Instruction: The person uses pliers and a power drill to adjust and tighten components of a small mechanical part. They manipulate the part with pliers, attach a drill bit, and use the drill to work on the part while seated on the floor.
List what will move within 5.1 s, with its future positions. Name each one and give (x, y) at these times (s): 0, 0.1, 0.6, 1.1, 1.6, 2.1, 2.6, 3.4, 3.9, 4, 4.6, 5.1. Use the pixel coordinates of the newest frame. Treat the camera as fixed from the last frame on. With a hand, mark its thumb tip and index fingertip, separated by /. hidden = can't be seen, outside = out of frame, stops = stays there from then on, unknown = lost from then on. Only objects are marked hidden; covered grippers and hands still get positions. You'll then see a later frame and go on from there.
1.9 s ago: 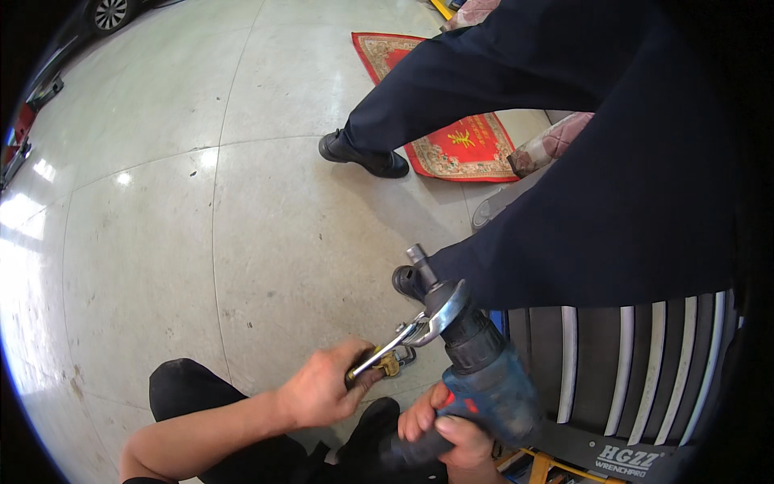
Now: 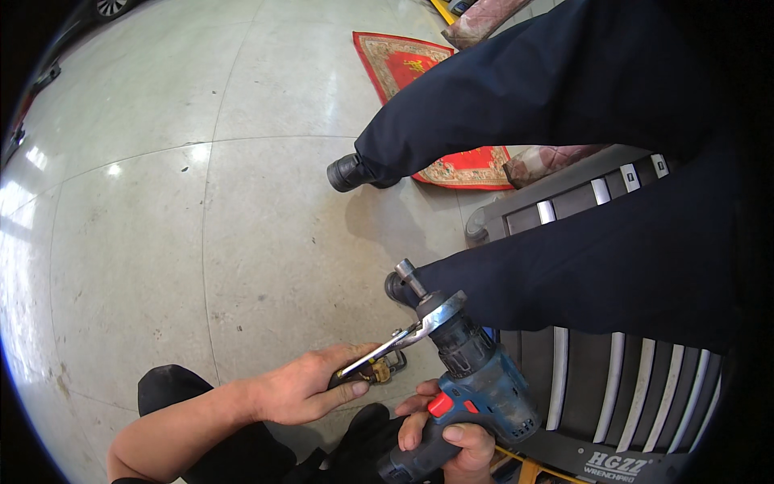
blue cordless drill: (481, 387) (483, 386) (490, 383) (492, 381) (486, 390) (492, 390) (485, 388) (473, 400) (455, 401) (471, 401) (479, 399) (458, 430)
tongue-and-groove pliers: (397, 342) (398, 343) (402, 342) (407, 336) (403, 339) (405, 340) (406, 340) (406, 351) (373, 322) (385, 308) (298, 307) (291, 326)
black drill battery pack: (389, 468) (392, 461) (392, 461) (401, 475) (388, 465) (392, 470) (382, 473) (389, 428) (390, 436) (388, 438) outside hidden
metal socket bit: (411, 277) (416, 276) (423, 270) (434, 267) (422, 267) (426, 269) (425, 267) (436, 270) (395, 277) (416, 264) (407, 298) (418, 326)
left hand: (367, 390)/(378, 357) (368, 388)/(376, 357) (370, 382)/(377, 350) (379, 374)/(383, 348) (377, 374)/(384, 343) (378, 377)/(385, 349) (374, 375)/(381, 347) (368, 385)/(375, 355) (357, 360)/(352, 347) (363, 358)/(360, 338) (303, 325)/(290, 307) (378, 364)/(341, 370)
right hand: (454, 432)/(418, 387) (452, 428)/(421, 389) (463, 423)/(437, 399) (475, 423)/(448, 400) (454, 431)/(433, 407) (453, 431)/(437, 406) (458, 434)/(436, 409) (419, 421)/(415, 405) (408, 423)/(408, 394) (416, 424)/(414, 382) (471, 445)/(421, 408) (449, 479)/(398, 442)

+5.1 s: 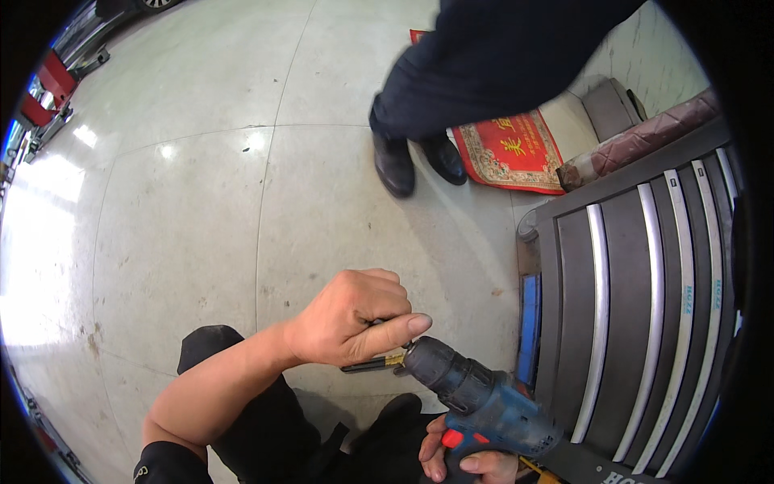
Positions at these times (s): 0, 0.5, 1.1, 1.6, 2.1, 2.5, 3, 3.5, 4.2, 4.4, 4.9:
blue cordless drill: (490, 414) (524, 404) (513, 385) (545, 297) (490, 323) (553, 327) (507, 351) (487, 345) (557, 324) (576, 316) (591, 329)
tongue-and-groove pliers: (338, 305) (328, 323) stops
metal socket bit: (465, 303) (472, 331) (532, 422) (487, 259) (482, 274) (476, 288) (419, 249) (406, 248) (516, 193) (553, 219) (565, 233)
left hand: (423, 328)/(386, 334) (438, 344)/(468, 316) (470, 402)/(504, 363) (307, 242)/(301, 199) (335, 246)/(331, 209) (409, 291)/(411, 276) (466, 244)/(503, 277) (438, 235)/(470, 275) (439, 226)/(466, 249) (445, 271)/(434, 266) (422, 333)/(417, 309)
right hand: (472, 464)/(427, 421) (518, 453)/(472, 429) (524, 400)/(462, 401) (524, 313)/(534, 312) (490, 340)/(500, 344) (535, 350)/(553, 324) (467, 390)/(476, 360) (448, 361)/(466, 341) (507, 352)/(512, 314) (575, 329)/(556, 306) (588, 345)/(568, 322)

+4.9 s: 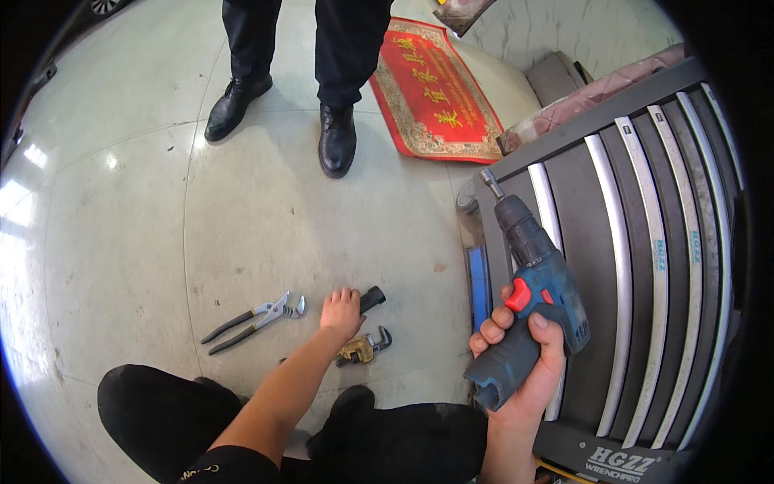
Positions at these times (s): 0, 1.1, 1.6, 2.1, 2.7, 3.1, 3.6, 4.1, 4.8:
blue cordless drill: (542, 296) (560, 293) (558, 290) (551, 291) (540, 285) (537, 284) (550, 284) (571, 288) (559, 283)
black drill battery pack: (368, 300) (487, 374) (474, 363) (471, 354) (486, 348) (479, 347) (471, 341) (457, 340) (454, 331)
metal socket bit: (492, 184) (538, 210) (533, 210) (520, 223) (499, 223) (493, 224) (520, 217) (557, 207) (536, 221)
left hand: (363, 319)/(354, 294) (487, 402)/(497, 342) (468, 375)/(475, 337) (475, 367)/(461, 330) (473, 370)/(485, 343) (464, 373)/(494, 360) (475, 355)/(462, 324) (468, 352)/(444, 331) (466, 333)/(448, 329)
right hand: (541, 316)/(512, 290) (585, 308)/(548, 288) (570, 297)/(535, 285) (559, 292)/(531, 286) (559, 289)/(530, 284) (553, 285)/(516, 283) (570, 291)/(537, 279) (578, 298)/(552, 281) (553, 285)/(538, 279)

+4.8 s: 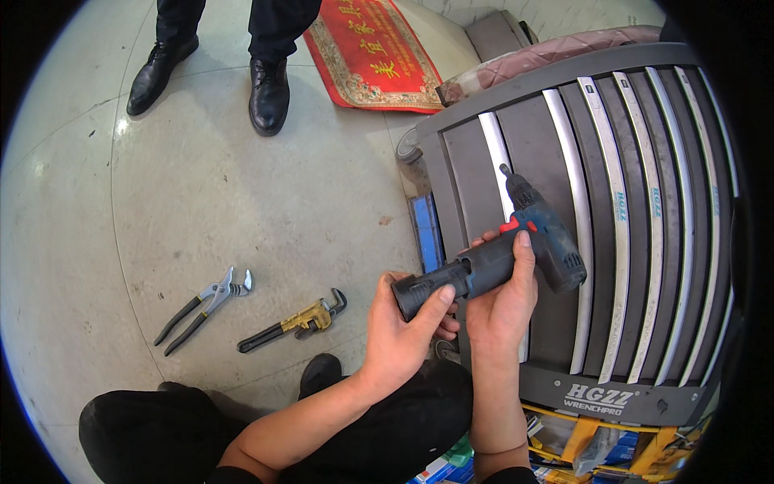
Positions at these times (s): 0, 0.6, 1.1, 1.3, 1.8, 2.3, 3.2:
blue cordless drill: (532, 232) (532, 232) (529, 236) (536, 238) (539, 234) (559, 248) (560, 241)
black drill battery pack: (429, 288) (445, 316) (474, 312) (473, 294) (446, 291) (454, 319) (464, 324)
metal socket bit: (505, 171) (500, 157) (500, 174) (508, 165) (514, 170) (537, 146) (534, 140)
left hand: (443, 289)/(420, 286) (465, 327)/(429, 300) (479, 329)/(455, 301) (475, 296)/(463, 296) (445, 286)/(449, 287) (462, 330)/(443, 300) (477, 336)/(445, 315)
right hand: (528, 234)/(508, 228) (545, 240)/(523, 227) (555, 246)/(528, 231) (553, 246)/(526, 234) (546, 241)/(516, 236) (560, 265)/(527, 250) (567, 260)/(535, 242)

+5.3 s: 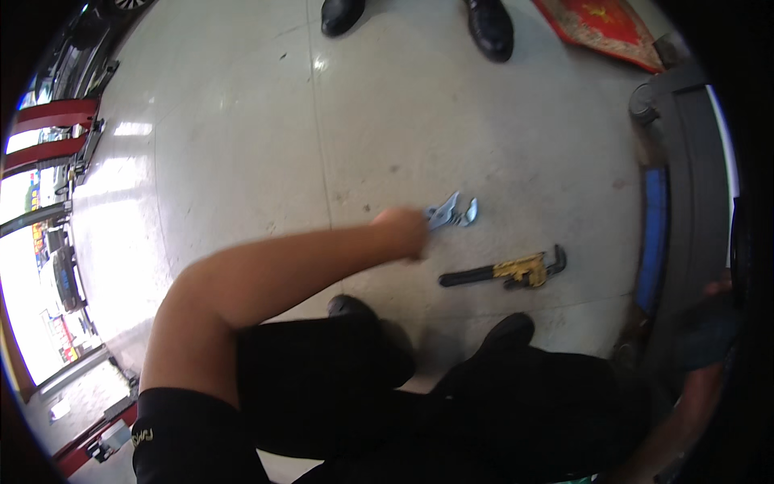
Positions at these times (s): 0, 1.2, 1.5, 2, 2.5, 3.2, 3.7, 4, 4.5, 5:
tongue-and-groove pliers: (433, 218) (626, 92) (627, 84) (640, 86) (640, 88) (678, 80) hidden hidden (490, 119) (544, 47)
black drill battery pack: hidden (719, 221) (719, 222) (716, 215) (710, 204) (724, 206) (726, 209) (712, 186) hidden (722, 189)
left hand: (434, 248)/(432, 221) (601, 156)/(639, 105) (604, 157)/(636, 114) (624, 162)/(635, 119) (625, 164)/(619, 137) (642, 155)/(645, 124) (649, 152)/(647, 115) (652, 132)/(653, 89) (458, 161)/(464, 138) unknown

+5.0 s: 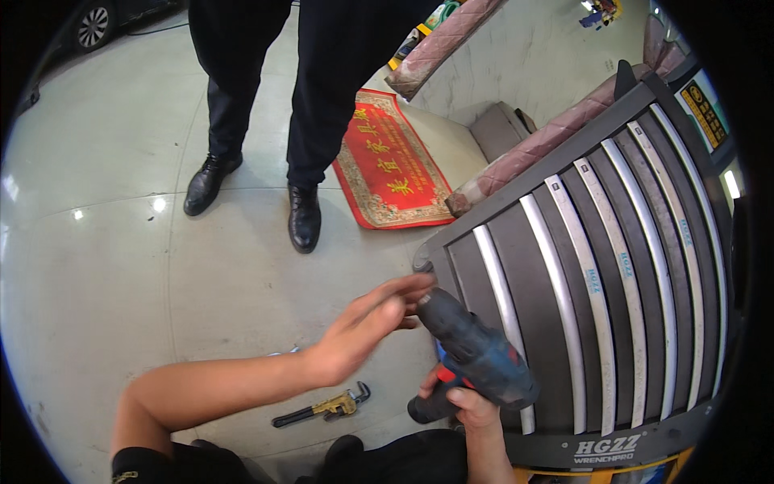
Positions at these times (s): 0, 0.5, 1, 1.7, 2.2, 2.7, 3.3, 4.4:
blue cordless drill: (478, 357) (427, 386) (409, 402) (424, 410) (423, 404) (422, 404) (447, 418) (423, 436)
black drill battery pack: (420, 410) hidden hidden hidden hidden hidden (492, 365) (476, 361)
left hand: (398, 303)/(423, 277) (384, 264)/(393, 306) (391, 282)/(389, 322) (388, 283)/(390, 331) (366, 285)/(413, 319) (389, 312)/(427, 314) (486, 437)/(463, 425) (436, 410)/(407, 394)
right hand: (448, 396)/(432, 363) (400, 395)/(410, 382) (410, 389)/(420, 375) (405, 401)/(416, 383) (414, 383)/(427, 369) (431, 383)/(444, 366) (451, 393)/(467, 391) (420, 409)/(430, 390)

